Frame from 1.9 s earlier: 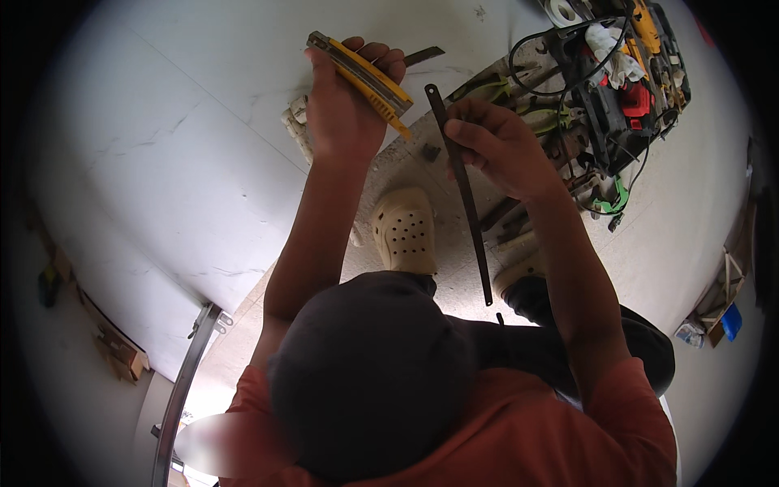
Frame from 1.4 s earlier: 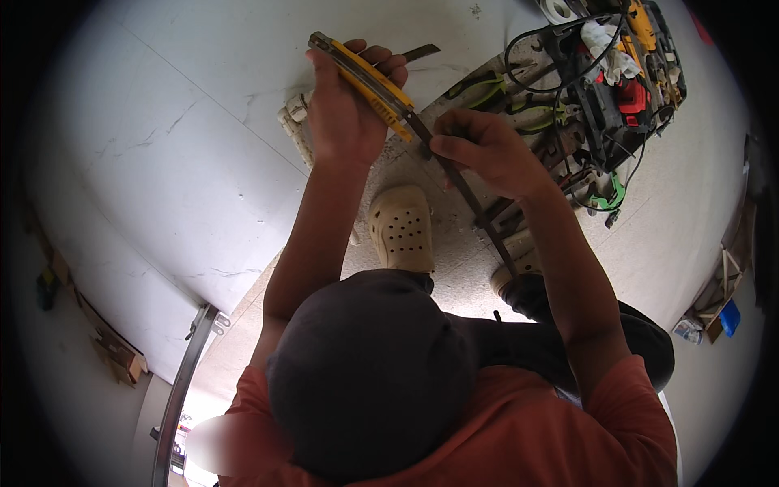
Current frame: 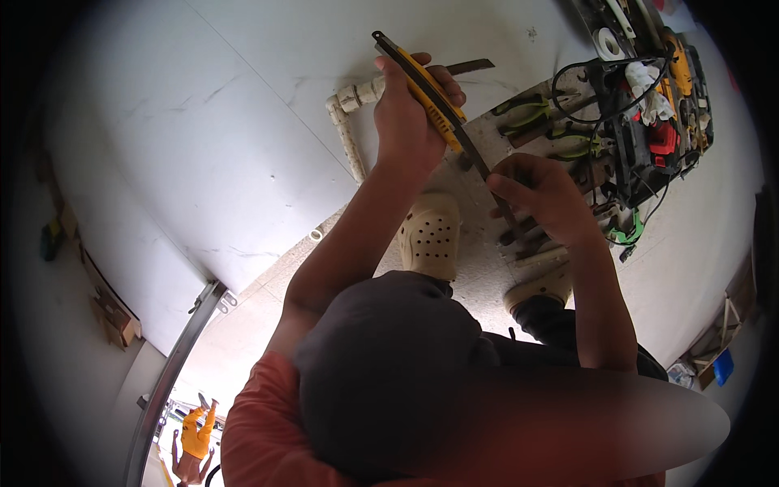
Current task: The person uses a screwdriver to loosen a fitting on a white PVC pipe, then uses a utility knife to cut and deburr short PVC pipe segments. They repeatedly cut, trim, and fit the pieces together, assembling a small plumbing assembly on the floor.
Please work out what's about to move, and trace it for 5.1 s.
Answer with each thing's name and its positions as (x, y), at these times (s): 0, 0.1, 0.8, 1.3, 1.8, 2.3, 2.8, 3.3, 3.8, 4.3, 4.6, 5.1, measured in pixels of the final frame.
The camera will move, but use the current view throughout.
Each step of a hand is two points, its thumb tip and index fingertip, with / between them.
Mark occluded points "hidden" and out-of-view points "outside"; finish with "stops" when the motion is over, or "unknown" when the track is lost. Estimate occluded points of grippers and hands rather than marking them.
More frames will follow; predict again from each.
yellow utility knife handle: (426, 95) (427, 94) (410, 78) (404, 70) (398, 58) (393, 55) (417, 59) (426, 66) (444, 73) (445, 79) (442, 73) (443, 80)
long dark hacksaw blade: (456, 129) (457, 127) (460, 134) (447, 122) (438, 111) (441, 107) (440, 88) (446, 100) (452, 76) (452, 88) stops
left hand: (377, 59)/(433, 62) (375, 57)/(430, 59) (359, 50)/(414, 42) (349, 43)/(410, 32) (337, 35)/(403, 27) (336, 27)/(403, 19) (369, 30)/(436, 33) (381, 29)/(447, 37) (407, 32)/(468, 46) (409, 33)/(465, 49) (406, 29)/(462, 42) (403, 35)/(463, 48)
right hand: (488, 172)/(493, 174) (489, 182)/(491, 188) (494, 190)/(501, 192) (487, 187)/(493, 189) (477, 186)/(484, 183) (485, 187)/(490, 185) (476, 163)/(478, 163) (474, 175)/(474, 174) (475, 150)/(473, 153) (470, 153)/(464, 159) (474, 146)/(467, 151) (472, 154)/(467, 157)

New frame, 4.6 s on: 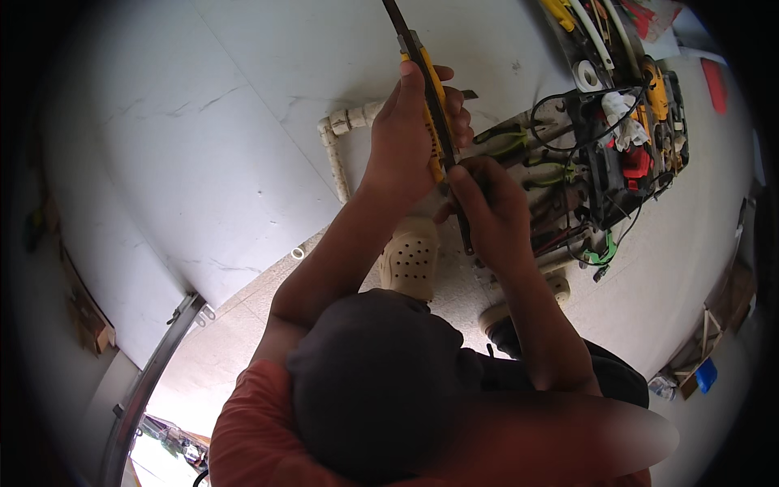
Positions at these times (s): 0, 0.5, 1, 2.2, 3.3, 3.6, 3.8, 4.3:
yellow utility knife handle: (431, 103) (431, 110) (429, 100) (441, 113) (428, 100) (435, 102) (458, 108) (458, 109)
long dark hacksaw blade: (438, 112) (437, 117) (435, 110) (444, 128) (436, 114) (441, 114) (457, 102) (457, 103)
left hand: (402, 60)/(451, 75) (399, 66)/(452, 80) (394, 59)/(448, 77) (408, 68)/(460, 91) (397, 61)/(446, 75) (408, 63)/(453, 79) (441, 78)/(476, 100) (438, 77)/(477, 99)
right hand: (456, 172)/(449, 176) (453, 179)/(448, 182) (455, 173)/(442, 177) (463, 189)/(452, 191) (458, 192)/(449, 200) (460, 186)/(455, 197) (469, 174)/(462, 177) (465, 175)/(458, 179)

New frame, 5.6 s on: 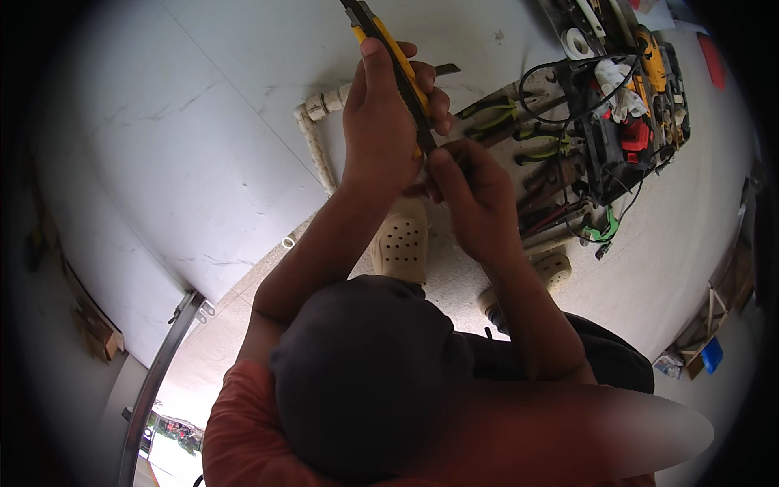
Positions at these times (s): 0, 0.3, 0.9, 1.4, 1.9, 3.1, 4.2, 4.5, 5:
yellow utility knife handle: (400, 73) (346, 58) (345, 57) (339, 53) (340, 49) (344, 46) (276, 61) (273, 55) (292, 164)
long dark hacksaw blade: (403, 79) (358, 71) (359, 74) (354, 72) (354, 71) (354, 68) (283, 73) (283, 68) (183, 194)
small metal knife slider: hidden (433, 163) (432, 153) (427, 151) (408, 157) (406, 164) (403, 161) (407, 161) (432, 162)
left hand: (361, 39)/(411, 56) (302, 33)/(353, 29) (310, 34)/(360, 29) (294, 41)/(343, 28) (287, 49)/(343, 23) (303, 43)/(360, 24) (234, 85)/(304, 26) (239, 80)/(305, 21) (403, 184)/(384, 140)
right hand: (433, 156)/(427, 160) (443, 170)/(426, 153) (427, 173)/(417, 160) (421, 169)/(411, 162) (426, 163)/(401, 164) (412, 177)/(395, 176) (405, 175)/(394, 173) (404, 178)/(395, 173) (447, 155)/(435, 125)

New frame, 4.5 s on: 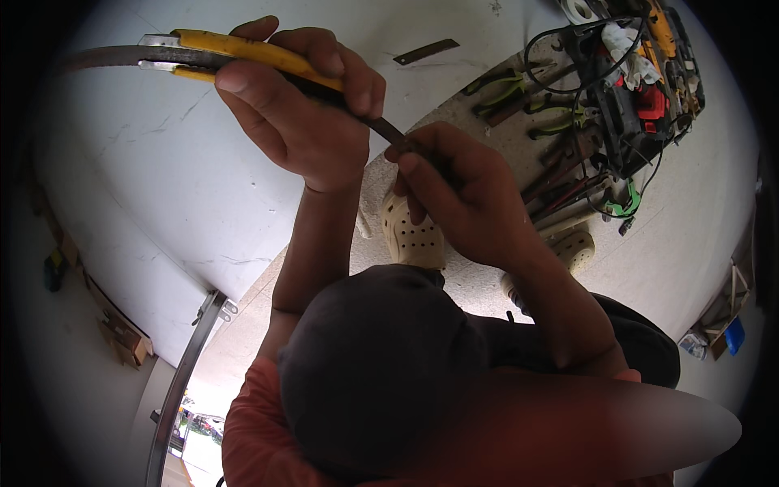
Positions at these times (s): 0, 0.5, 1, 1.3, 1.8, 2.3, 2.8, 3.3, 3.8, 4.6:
yellow utility knife handle: (241, 58) (278, 165) (274, 217) (272, 210) (264, 196) (268, 186) (259, 127) (258, 109) (323, 78) (351, 74)
long dark hacksaw blade: (258, 68) (176, 209) (160, 275) (160, 265) (150, 251) (149, 237) (277, 135) (278, 111) (314, 75) (328, 73)
small metal knife slider: (407, 146) (431, 145) (461, 144) (461, 139) (457, 139) (458, 141) (450, 110) (450, 96) (458, 101) hidden
left hand: (207, 91)/(272, 18) (399, 171)/(372, 127) (419, 215)/(394, 174) (423, 209)/(391, 168) (417, 197)/(400, 143) (426, 173)/(427, 132) (422, 112)/(425, 93) (415, 89)/(423, 78) (440, 91)/(442, 93) (448, 88)/(447, 86)
right hand: (404, 164)/(396, 159) (447, 135)/(430, 105) (456, 162)/(470, 125) (465, 158)/(472, 124) (459, 157)/(469, 122) (464, 147)/(463, 122) (465, 131)/(457, 97) (469, 109)/(455, 86) (472, 104)/(462, 103) (487, 95)/(472, 97)

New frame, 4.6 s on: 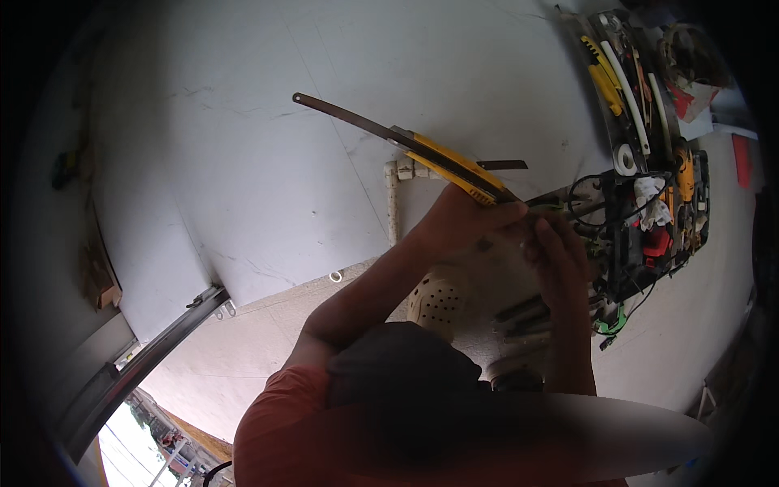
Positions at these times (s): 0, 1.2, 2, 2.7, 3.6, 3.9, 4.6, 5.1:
yellow utility knife handle: (450, 166) (427, 168) (427, 172) (441, 176) (499, 214) (499, 226) (475, 211) (491, 220)
long dark hacksaw blade: (433, 156) (419, 166) (427, 174) (433, 170) (501, 190) (494, 210) (469, 189) (486, 199)
left hand: (518, 208)/(515, 204) (510, 210)/(508, 207) (485, 208)/(486, 208) (500, 211)/(499, 202) (498, 192)/(516, 209) (488, 191)/(509, 201) (459, 155)/(481, 166) (492, 162)/(499, 168)
right hand: (542, 221)/(529, 218) (528, 224)/(518, 221) (507, 226)/(502, 222) (514, 230)/(509, 229) (507, 216)/(489, 212) (507, 225)/(488, 219) (520, 230)/(482, 226) (570, 251)/(506, 235)

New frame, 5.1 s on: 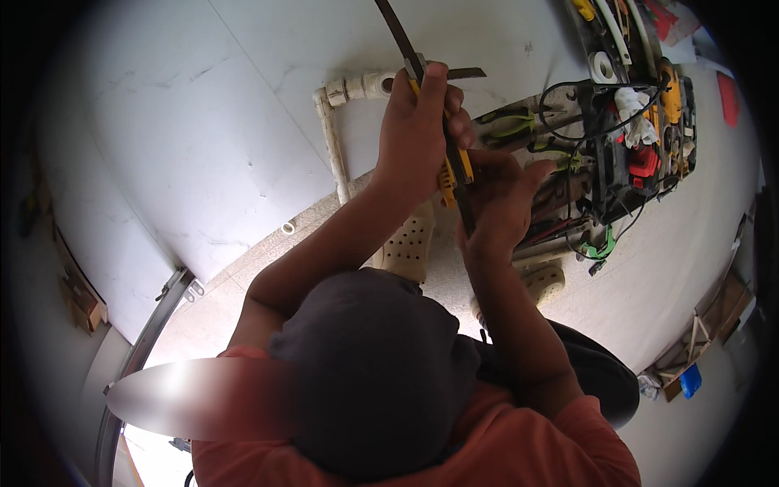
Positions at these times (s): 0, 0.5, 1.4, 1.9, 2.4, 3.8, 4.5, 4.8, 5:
yellow utility knife handle: (446, 134) (455, 196) (447, 202) (452, 204) (448, 207) (439, 185) (436, 156) (458, 159) (458, 159)
long dark hacksaw blade: (435, 110) (479, 151) (464, 158) (475, 149) (470, 157) (442, 135) (387, 150) (418, 153) (418, 153)
straight white PVC pipe: (613, 24) (613, 24) (613, 24) (613, 24) (613, 24) (613, 24) (605, 2) (647, 84) (541, 213)
left hand: (436, 63)/(448, 72) (486, 126)/(491, 154) (473, 142)/(482, 161) (479, 151)/(478, 176) (477, 152)/(474, 179) (453, 147)/(451, 149) (404, 149)/(409, 156) (429, 167)/(420, 174) (484, 173)/(489, 144)
right hand: (550, 165)/(468, 151) (514, 90)/(480, 94) (493, 98)/(467, 104) (500, 88)/(475, 91) (493, 93)/(470, 98) (452, 95)/(441, 109) (607, 33)/(614, 39) (650, 118)/(648, 106) (546, 206)/(543, 184)

